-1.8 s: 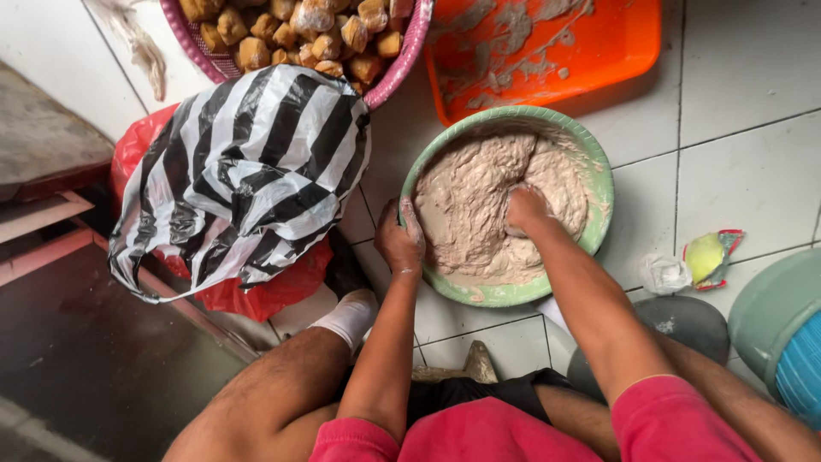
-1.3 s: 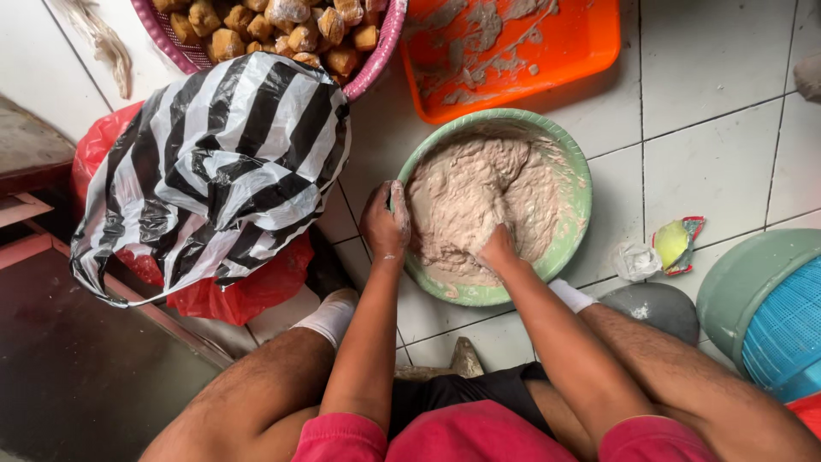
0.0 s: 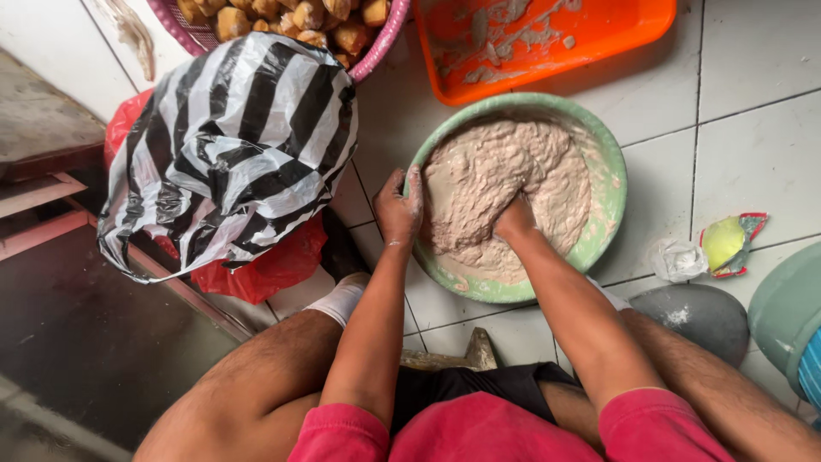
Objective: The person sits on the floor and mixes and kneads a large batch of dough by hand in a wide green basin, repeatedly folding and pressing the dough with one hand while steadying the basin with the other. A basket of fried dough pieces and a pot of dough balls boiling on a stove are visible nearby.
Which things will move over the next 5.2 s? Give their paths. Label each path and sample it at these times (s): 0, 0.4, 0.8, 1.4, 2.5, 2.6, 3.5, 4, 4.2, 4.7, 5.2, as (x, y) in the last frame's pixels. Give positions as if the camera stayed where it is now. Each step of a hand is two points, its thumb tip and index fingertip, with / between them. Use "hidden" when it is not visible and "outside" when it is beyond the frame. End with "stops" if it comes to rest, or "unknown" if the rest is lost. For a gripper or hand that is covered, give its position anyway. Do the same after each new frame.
wide green basin: (516, 198) (529, 217) (515, 198) (519, 199) (517, 207) (516, 205) (519, 202) (520, 207) (519, 206) (525, 210) (526, 206)
large mass of pinkish-beige dough: (504, 196) (519, 210) (508, 195) (512, 197) (503, 222) (500, 220) (512, 210) (513, 226) (512, 223) (523, 213) (525, 207)
left hand: (415, 171)/(407, 181) (433, 175)/(424, 191) (420, 163)/(411, 171) (425, 163)/(421, 167) (419, 180)/(421, 185) (418, 175)/(421, 178) (426, 169)/(427, 174) (427, 175)/(428, 185) (429, 172)/(427, 179) (435, 171)/(433, 175) (437, 171)/(432, 176)
right hand: (478, 207)/(486, 180) (500, 217)/(507, 197) (486, 228)/(484, 216) (566, 155)/(568, 144) (499, 183)/(499, 181) (491, 184)/(491, 181) (531, 232)/(533, 216) (466, 203)/(464, 195) (452, 214)/(449, 208) (452, 226)/(450, 217) (553, 241)/(545, 236)

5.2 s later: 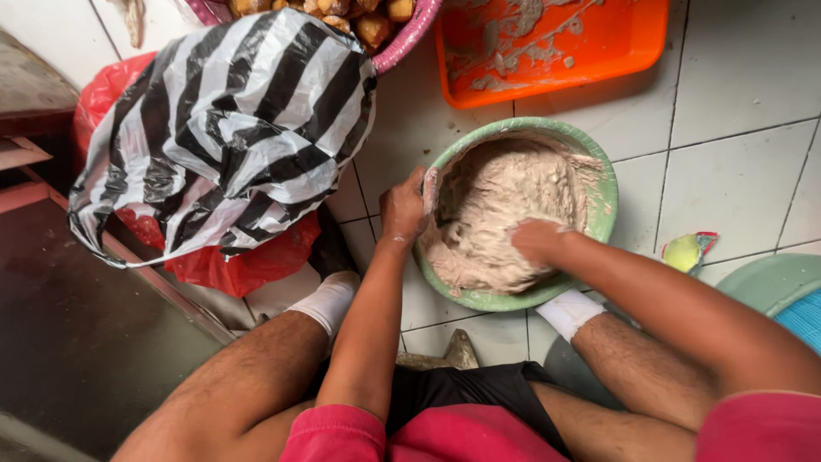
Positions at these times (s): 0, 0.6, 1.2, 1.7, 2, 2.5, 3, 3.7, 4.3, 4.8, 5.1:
wide green basin: (516, 213) (481, 186) (481, 191) (499, 189) (487, 186) (485, 208) (520, 192) (524, 205) (524, 200) stops
large mass of pinkish-beige dough: (505, 216) (483, 186) (481, 191) (491, 187) (487, 185) (482, 207) (507, 193) (513, 203) (497, 212) (512, 208) (504, 211)
left hand: (433, 173)/(426, 177) (395, 243)/(387, 233) (418, 105)/(419, 111) (405, 149)/(405, 159) (406, 138)/(412, 126) (452, 116)/(448, 107) (461, 112)/(459, 108) (459, 138)/(458, 124) (461, 117)/(461, 114) (469, 119)/(461, 119) (471, 122)/(458, 122)
right hand: (530, 250)/(523, 245) (486, 240)/(483, 233) (505, 248)/(502, 242) (500, 202)/(495, 200) (550, 214)/(545, 211) (551, 197)/(543, 201) (515, 206)/(508, 212) (587, 153)/(575, 167) (507, 167)/(509, 164) (549, 222)/(550, 207) (510, 163)/(513, 157)

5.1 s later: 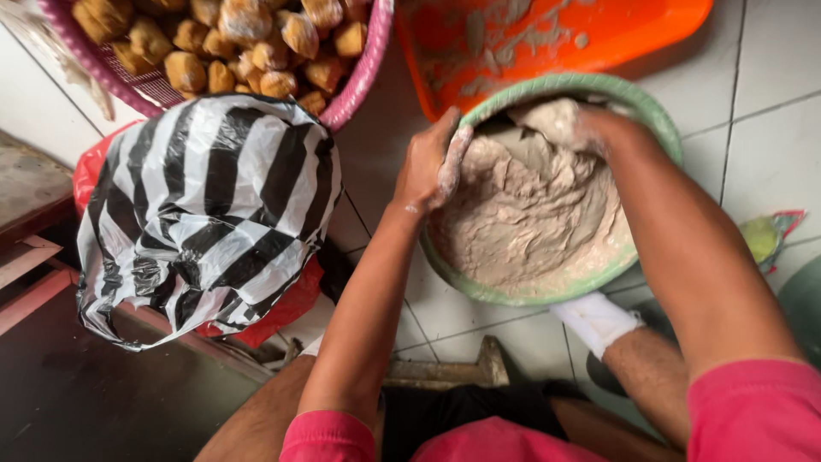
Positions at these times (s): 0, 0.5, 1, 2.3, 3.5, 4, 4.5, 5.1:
wide green basin: (550, 189) (554, 191) (545, 198) (543, 196) (535, 210) stops
large mass of pinkish-beige dough: (529, 201) (524, 216) (539, 194) (526, 206) (525, 149) (538, 147) (544, 158) (544, 159)
left hand: (466, 128)/(455, 124) (465, 129)/(457, 123) (441, 124)/(441, 110) (425, 202)/(429, 190) (392, 444)/(394, 382) outside outside/(415, 454) outside
right hand: (529, 147)/(534, 137) (480, 190)/(482, 174) (539, 288)/(527, 252) (507, 163)/(508, 156) (524, 188)/(539, 165) (579, 175)/(593, 158) (557, 163)/(572, 148) (568, 140)/(581, 128)

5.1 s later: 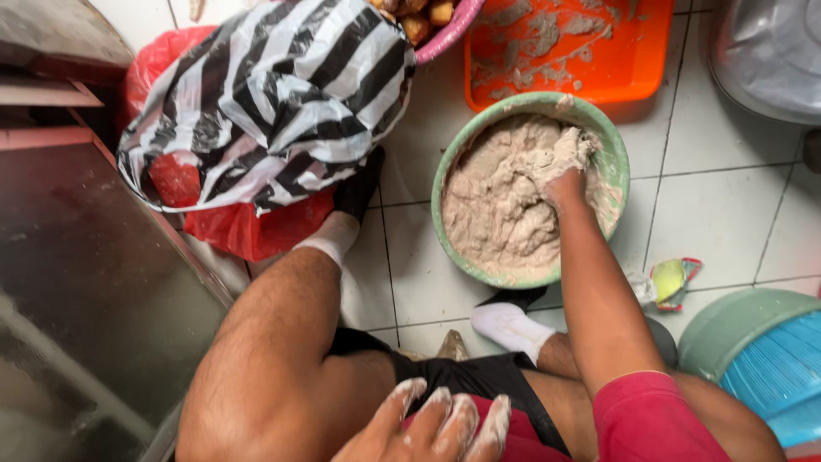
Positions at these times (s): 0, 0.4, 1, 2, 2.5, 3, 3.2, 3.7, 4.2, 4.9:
large mass of pinkish-beige dough: (520, 196) (516, 203) (518, 195) (514, 188) (511, 199) (508, 194) (507, 200) (504, 201) (509, 203) (500, 201)
left hand: (474, 421)/(502, 393) (429, 378)/(453, 340) (400, 419)/(433, 377) (390, 389)/(416, 331) (391, 386)/(420, 348) (414, 396)/(441, 346) (421, 401)/(452, 364) (419, 396)/(446, 356) (423, 401)/(449, 358) (391, 404)/(422, 350)
right hand: (541, 183)/(551, 178) (528, 161)/(538, 158) (512, 254)/(519, 252) (526, 245)/(533, 239) (530, 212)/(533, 212) (536, 233)/(538, 227) (516, 220)/(519, 220) (502, 169)/(505, 159) (509, 244)/(511, 249) (506, 214)/(510, 209)

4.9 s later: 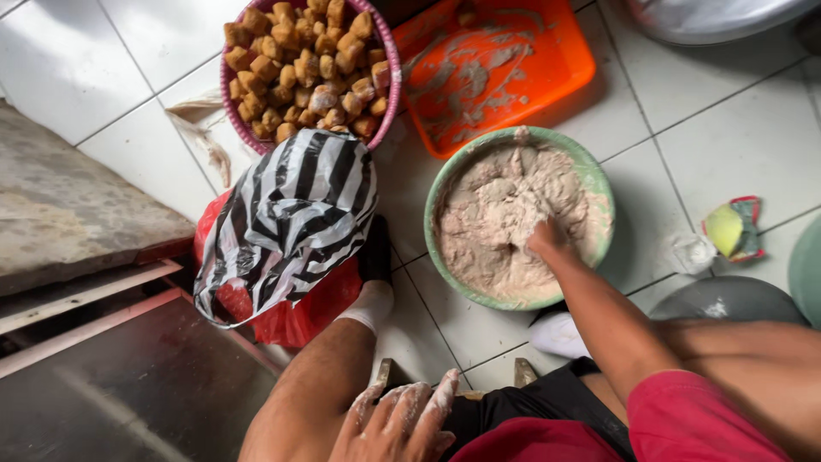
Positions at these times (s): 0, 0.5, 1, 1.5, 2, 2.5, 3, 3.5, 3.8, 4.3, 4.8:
left hand: (444, 440)/(448, 378) (427, 413)/(439, 352) (424, 421)/(434, 362) (441, 430)/(445, 367) (439, 429)/(444, 358) (452, 450)/(453, 378) (459, 438)/(458, 371) (475, 446)/(483, 395) (472, 443)/(479, 386) (472, 437)/(476, 381) (426, 444)/(429, 376)
right hand: (528, 231)/(530, 224) (518, 230)/(519, 216) (518, 277)/(520, 264) (527, 226)/(525, 205) (506, 241)/(518, 213) (532, 214)/(546, 198) (524, 202)/(535, 192) (504, 251)/(515, 244) (516, 235)/(527, 231) (511, 209)/(518, 208) (528, 233)/(533, 227)

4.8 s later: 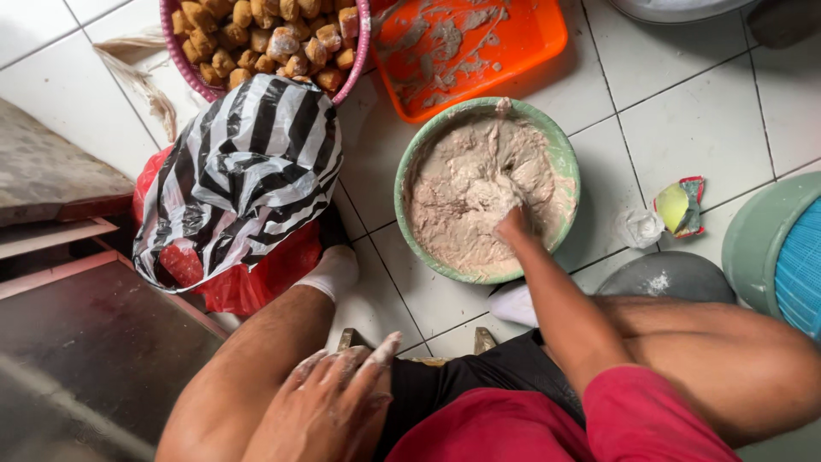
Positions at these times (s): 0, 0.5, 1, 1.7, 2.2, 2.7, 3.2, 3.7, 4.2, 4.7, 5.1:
large mass of pinkish-beige dough: (484, 195) (479, 193) (479, 195) (480, 201) (481, 211) (479, 221) (483, 208) (489, 212) stops
left hand: (387, 406)/(392, 341) (324, 366)/(310, 287) (394, 180)/(392, 153) (400, 198)/(393, 195) (397, 209)/(397, 217) (396, 216)/(397, 224) (399, 203)/(398, 204) (409, 206)/(409, 207) (408, 207)/(405, 205) stops
right hand: (493, 207)/(498, 201) (472, 229)/(474, 217) (455, 217)/(465, 203) (464, 254)/(470, 240) (516, 178)/(520, 179) (470, 175)/(470, 178) (465, 250)/(470, 246) (494, 176)/(501, 174) (502, 186)/(507, 183) (502, 190)/(510, 188) (521, 191)/(525, 186)

